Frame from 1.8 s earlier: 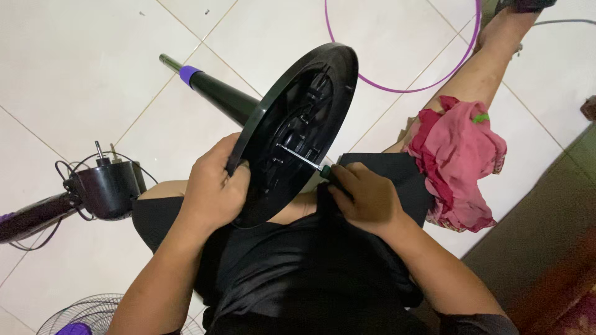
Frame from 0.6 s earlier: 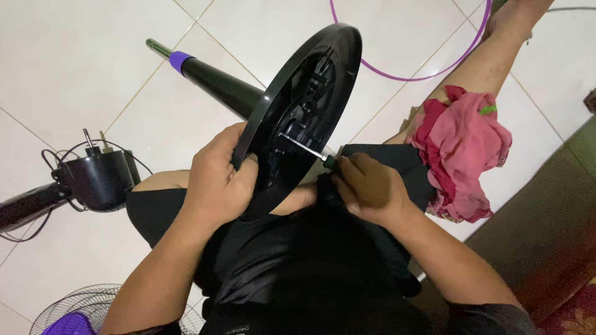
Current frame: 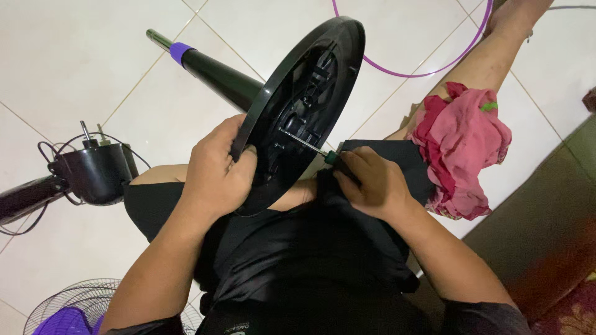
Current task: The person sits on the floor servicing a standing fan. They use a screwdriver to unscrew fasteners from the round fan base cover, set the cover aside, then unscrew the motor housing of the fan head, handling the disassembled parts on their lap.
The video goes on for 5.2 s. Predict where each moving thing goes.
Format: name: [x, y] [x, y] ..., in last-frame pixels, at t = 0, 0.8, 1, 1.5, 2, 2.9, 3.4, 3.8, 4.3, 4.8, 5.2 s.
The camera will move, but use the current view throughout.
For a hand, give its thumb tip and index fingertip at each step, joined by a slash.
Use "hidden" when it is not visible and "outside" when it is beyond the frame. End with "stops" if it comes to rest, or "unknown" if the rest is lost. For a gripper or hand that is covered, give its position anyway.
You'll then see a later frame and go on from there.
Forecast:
black fan stand with round base and purple collar: [284, 112] [286, 111] [285, 110] [285, 111] [296, 95] [307, 103] [307, 104] [307, 105] [302, 103] [308, 105] [322, 113]
screwdriver with green and black handle: [327, 155] [327, 156] [325, 155] [326, 155] [331, 145] [344, 145] [343, 143] [343, 143] [339, 141] [340, 146] [347, 155]
left hand: [247, 152]/[254, 116] [247, 153]/[255, 123] [248, 154]/[257, 123] [248, 159]/[258, 121] [240, 150]/[245, 114] [255, 137]/[264, 100] [256, 140]/[265, 110] [256, 147]/[264, 112] [254, 150]/[260, 108] [256, 156]/[259, 120] [304, 106]/[279, 73]
right hand: [337, 175]/[340, 157] [337, 174]/[340, 156] [336, 173]/[339, 161] [334, 172]/[336, 160] [345, 173]/[345, 154] [356, 166]/[356, 147] [355, 165]/[354, 146] [353, 165]/[353, 146] [352, 151]/[349, 139] [349, 162]/[349, 147] [358, 181]/[355, 157]

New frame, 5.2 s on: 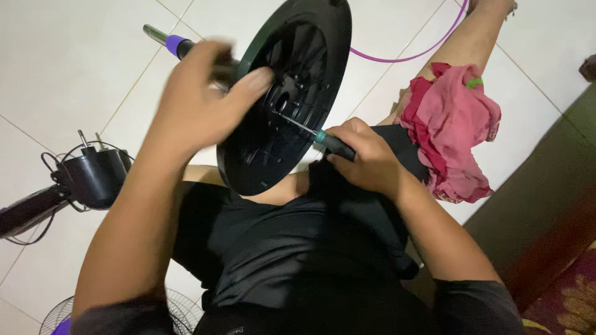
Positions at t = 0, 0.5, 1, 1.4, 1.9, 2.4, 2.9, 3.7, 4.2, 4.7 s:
black fan stand with round base and purple collar: [279, 91] [283, 85] [282, 98] [281, 99] [275, 97] [272, 97] [270, 90] [254, 93] [270, 83] [268, 107]
screwdriver with green and black handle: [318, 135] [341, 121] [335, 124] [329, 125] [312, 136] [306, 140] [308, 136] [309, 131] [312, 134] [305, 155]
left hand: [258, 84]/[234, 56] [239, 119]/[222, 111] [245, 89]/[247, 76] [243, 93]/[245, 85] [242, 92]/[243, 80] [241, 91]/[242, 79] [245, 97]/[243, 73] [244, 84]/[250, 79] [240, 124]/[240, 96] [243, 125]/[239, 101]
right hand: [331, 161]/[324, 136] [350, 143]/[355, 124] [343, 145]/[347, 125] [338, 147]/[341, 127] [322, 157]/[322, 135] [319, 158]/[317, 141] [320, 159]/[320, 146] [320, 151]/[321, 133] [323, 161]/[322, 136] [318, 177]/[312, 155]

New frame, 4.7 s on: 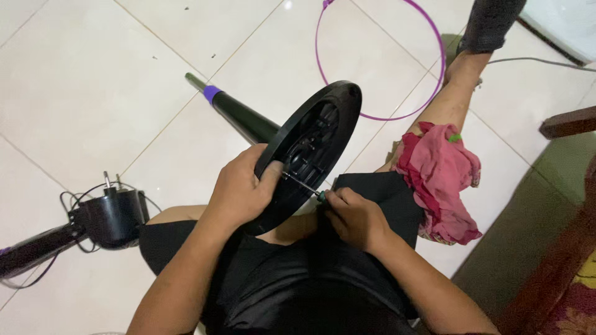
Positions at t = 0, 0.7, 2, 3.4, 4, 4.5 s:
screwdriver with green and black handle: [319, 195] [329, 186] [329, 180] [330, 183] [330, 180] [327, 179]
left hand: [275, 167]/[270, 147] [268, 171]/[270, 152] [259, 180]/[269, 155] [275, 161]/[276, 143] [267, 171]/[277, 144] [260, 178]/[268, 149]
right hand: [330, 214]/[325, 194] [337, 206]/[336, 185] [338, 196]/[338, 180] [340, 203]/[338, 183] [340, 200]/[336, 183] [335, 193]/[333, 178]

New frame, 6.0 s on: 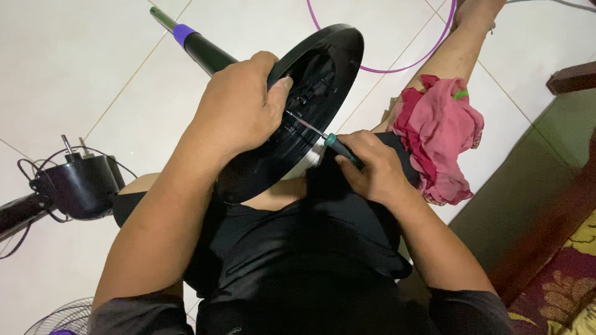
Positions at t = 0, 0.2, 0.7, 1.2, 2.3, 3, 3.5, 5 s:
black fan stand with round base and purple collar: [291, 104] [291, 105] [290, 106] [281, 105] [281, 105] [277, 106] [237, 24] [190, 31]
screwdriver with green and black handle: [328, 139] [327, 138] [322, 141] [314, 144] [328, 132] [324, 132] [358, 137] hidden
left hand: [287, 81]/[271, 78] [287, 80]/[272, 73] [286, 82]/[272, 75] [271, 86]/[261, 79] [269, 85]/[259, 79] [260, 90]/[252, 81] [213, 58]/[221, 26] [222, 71]/[166, 16]
right hand: [339, 159]/[336, 138] [338, 159]/[336, 138] [331, 164]/[330, 145] [323, 160]/[323, 147] [335, 146]/[337, 132] [335, 134]/[329, 137] [360, 140]/[355, 141] outside

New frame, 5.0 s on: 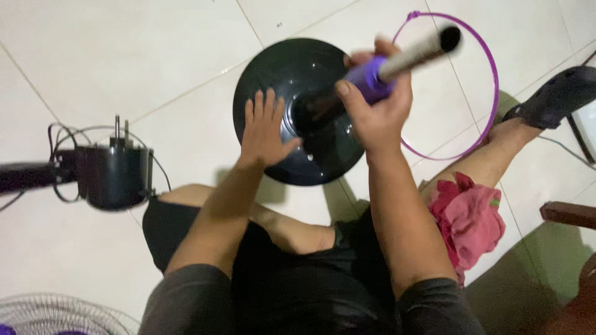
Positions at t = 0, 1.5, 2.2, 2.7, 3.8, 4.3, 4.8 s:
black fan stand with round base and purple collar: [312, 107] [318, 111] [338, 132] [332, 139] [374, 200] stops
left hand: [309, 136]/[285, 79] [387, 118]/[357, 60] [385, 114]/[373, 85] [373, 120]/[364, 86] [539, 113]/[466, 133] [527, 124]/[454, 137] [517, 134]/[462, 139]
right hand: [337, 83]/[380, 40] [402, 77]/[450, 38] [403, 70]/[394, 58] [343, 114]/[359, 94] [333, 159]/[342, 115] [331, 152]/[350, 109] [327, 128]/[359, 102]

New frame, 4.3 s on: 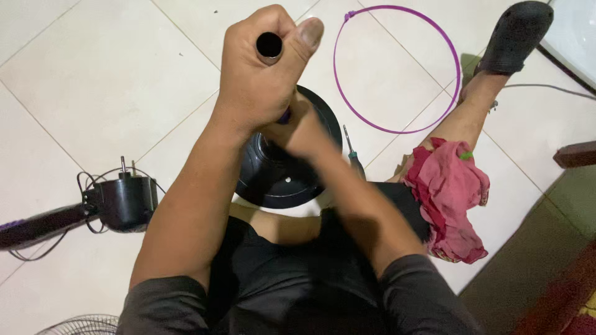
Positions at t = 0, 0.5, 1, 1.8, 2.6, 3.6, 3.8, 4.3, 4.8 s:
black fan stand with round base and purple collar: [282, 147] [283, 145] [289, 145] [285, 139] [262, 134] [285, 122] [292, 120] [270, 102] [266, 139]
screwdriver with green and black handle: [353, 155] [353, 155] [353, 155] [353, 155] hidden [365, 147] [380, 145] [376, 152] [329, 186]
left hand: [315, 29]/[291, 63] [307, 38]/[293, 62] [295, 62]/[278, 91] [301, 136]/[276, 113] [291, 156]/[243, 120] [306, 113]/[276, 90] [308, 106]/[284, 93] [212, 76]/[268, 74] [212, 110]/[269, 106]
right hand: [251, 121]/[263, 85] [249, 105]/[263, 75] [243, 115]/[261, 89] [286, 151]/[301, 111] [258, 113]/[270, 84] [355, 148]/[367, 144] [371, 142]/[370, 139] [389, 184]/[401, 148] [350, 211]/[349, 186]

